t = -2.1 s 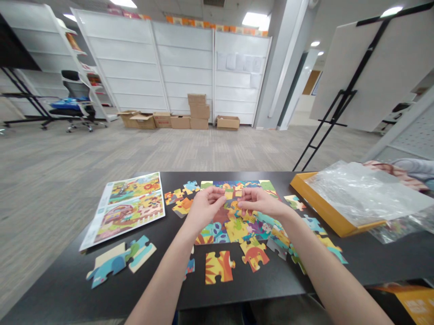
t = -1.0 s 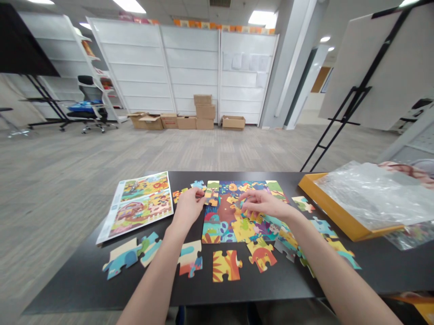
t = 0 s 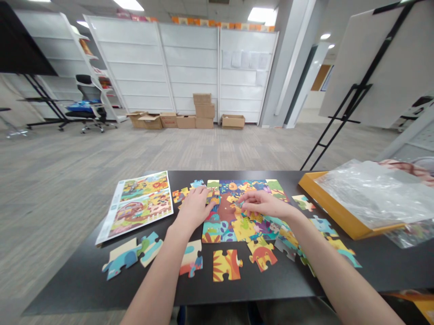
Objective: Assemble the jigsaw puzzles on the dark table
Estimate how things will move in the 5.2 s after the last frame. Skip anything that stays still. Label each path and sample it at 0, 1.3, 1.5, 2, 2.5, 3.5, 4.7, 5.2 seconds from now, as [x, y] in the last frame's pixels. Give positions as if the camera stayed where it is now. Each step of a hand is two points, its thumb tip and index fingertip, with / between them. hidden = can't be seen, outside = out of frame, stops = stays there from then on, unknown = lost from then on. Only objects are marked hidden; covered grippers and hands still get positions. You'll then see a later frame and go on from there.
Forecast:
orange and yellow corner puzzle piece: [190, 206] [190, 206] [190, 206] [190, 206] [190, 206] [287, 188] [296, 222] [297, 224]
left hand: [213, 200]/[211, 192] [214, 201]/[217, 193] [214, 202]/[217, 193] [179, 203]/[182, 198] [186, 213]/[183, 204] [272, 208]/[273, 195] [271, 232]/[270, 229] [295, 263]/[295, 242]
right hand: [241, 207]/[239, 206] [241, 209]/[239, 207] [241, 210]/[239, 207] [244, 200]/[243, 199] [244, 196]/[245, 197] [288, 190]/[289, 183] [297, 227]/[293, 214] [292, 222]/[289, 213]

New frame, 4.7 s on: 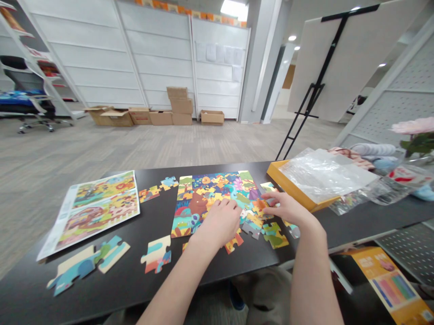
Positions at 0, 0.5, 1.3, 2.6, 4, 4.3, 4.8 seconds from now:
green and teal puzzle piece: [243, 200] [243, 200] [243, 200] [243, 200] [241, 196] [231, 202] [219, 210]
left hand: [238, 218]/[239, 215] [258, 241]/[259, 223] [252, 255]/[258, 224] [212, 262]/[210, 242] [229, 259]/[224, 239] [223, 212]/[221, 202] [214, 203]/[210, 197]
right hand: [263, 211]/[260, 200] [258, 207]/[257, 199] [261, 212]/[260, 202] [248, 193]/[249, 195] [237, 204]/[237, 192] [235, 198]/[235, 190] [224, 204]/[222, 200]

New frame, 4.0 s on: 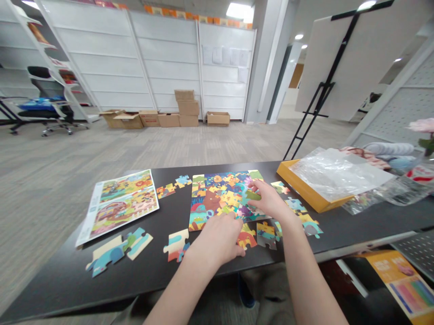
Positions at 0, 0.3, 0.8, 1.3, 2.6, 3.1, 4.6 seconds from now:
green and teal puzzle piece: [253, 194] [245, 198] [235, 205] [230, 195] [234, 198] [244, 200] [236, 197]
left hand: [244, 252]/[238, 234] [238, 208]/[235, 199] [230, 199]/[225, 194] [227, 198]/[221, 196] [234, 211]/[232, 192] [248, 213]/[244, 189] unknown
right hand: [249, 201]/[248, 189] [248, 194]/[248, 187] [239, 200]/[236, 197] [240, 192]/[239, 189] [255, 186]/[252, 186] [248, 194]/[247, 193] [244, 191]/[245, 188]

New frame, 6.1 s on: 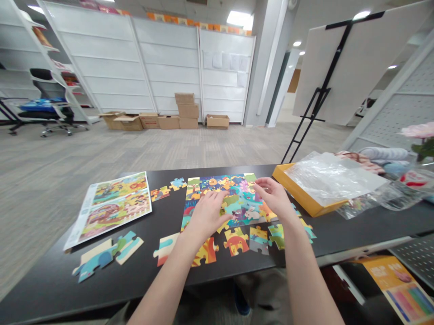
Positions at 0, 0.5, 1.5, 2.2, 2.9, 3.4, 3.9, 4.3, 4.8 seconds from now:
green and teal puzzle piece: [232, 204] [235, 205] [233, 203] [235, 205] [239, 205] stops
yellow-green puzzle piece: [219, 223] [219, 223] [219, 223] [219, 223] [218, 223] [220, 223] [232, 212] [257, 205] [257, 207]
left hand: [231, 214]/[229, 196] [237, 212]/[234, 204] [234, 210]/[231, 198] [209, 215]/[211, 202] [217, 236]/[223, 215] [223, 238]/[222, 217] [236, 223]/[237, 197] [240, 214]/[241, 209] [235, 215]/[233, 214]
right hand: [252, 186]/[254, 186] [264, 189]/[264, 191] [265, 190]/[266, 193] [236, 207]/[234, 201] [241, 208]/[240, 203] [245, 211]/[241, 201] [238, 207]/[237, 203] [258, 197]/[258, 196] [258, 200]/[258, 200]

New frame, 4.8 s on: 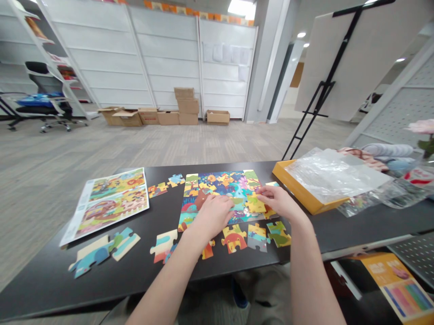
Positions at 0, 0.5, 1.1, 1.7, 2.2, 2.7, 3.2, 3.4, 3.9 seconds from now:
green and teal puzzle piece: [238, 204] [236, 202] [234, 201] [239, 208] [236, 211] [239, 224] [238, 225] [238, 225] [230, 224]
yellow-green puzzle piece: [256, 204] [248, 212] [248, 211] [255, 205] [255, 202] [250, 202] [245, 200] stops
left hand: [234, 212]/[232, 211] [233, 210]/[233, 206] [221, 203]/[229, 200] [236, 213]/[238, 205] [238, 215]/[234, 205] [230, 232]/[239, 218] [205, 212]/[214, 205] [191, 203]/[199, 202] [183, 214]/[188, 212]
right hand: [257, 197]/[257, 197] [247, 205]/[249, 205] [247, 204]/[251, 204] [256, 196]/[257, 197] [257, 193]/[257, 193] [254, 193]/[255, 194] [250, 200]/[250, 199] [243, 225]/[242, 214] [233, 217]/[233, 213]

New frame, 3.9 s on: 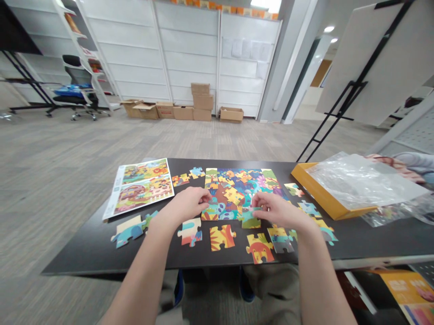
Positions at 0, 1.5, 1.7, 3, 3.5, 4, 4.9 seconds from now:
green and teal puzzle piece: [250, 218] [226, 212] stops
yellow-green puzzle piece: [264, 199] [264, 199] [264, 199] [264, 204] [259, 207] [256, 208] [246, 210]
left hand: [206, 204]/[210, 203] [215, 220]/[217, 214] [216, 221]/[215, 217] [223, 220]/[224, 203] [225, 221]/[228, 205] stops
right hand: [254, 212]/[254, 208] [231, 220]/[222, 212] [231, 220]/[222, 212] [261, 211]/[255, 195] [260, 214]/[253, 197] [256, 216]/[251, 199] [249, 218]/[244, 206]

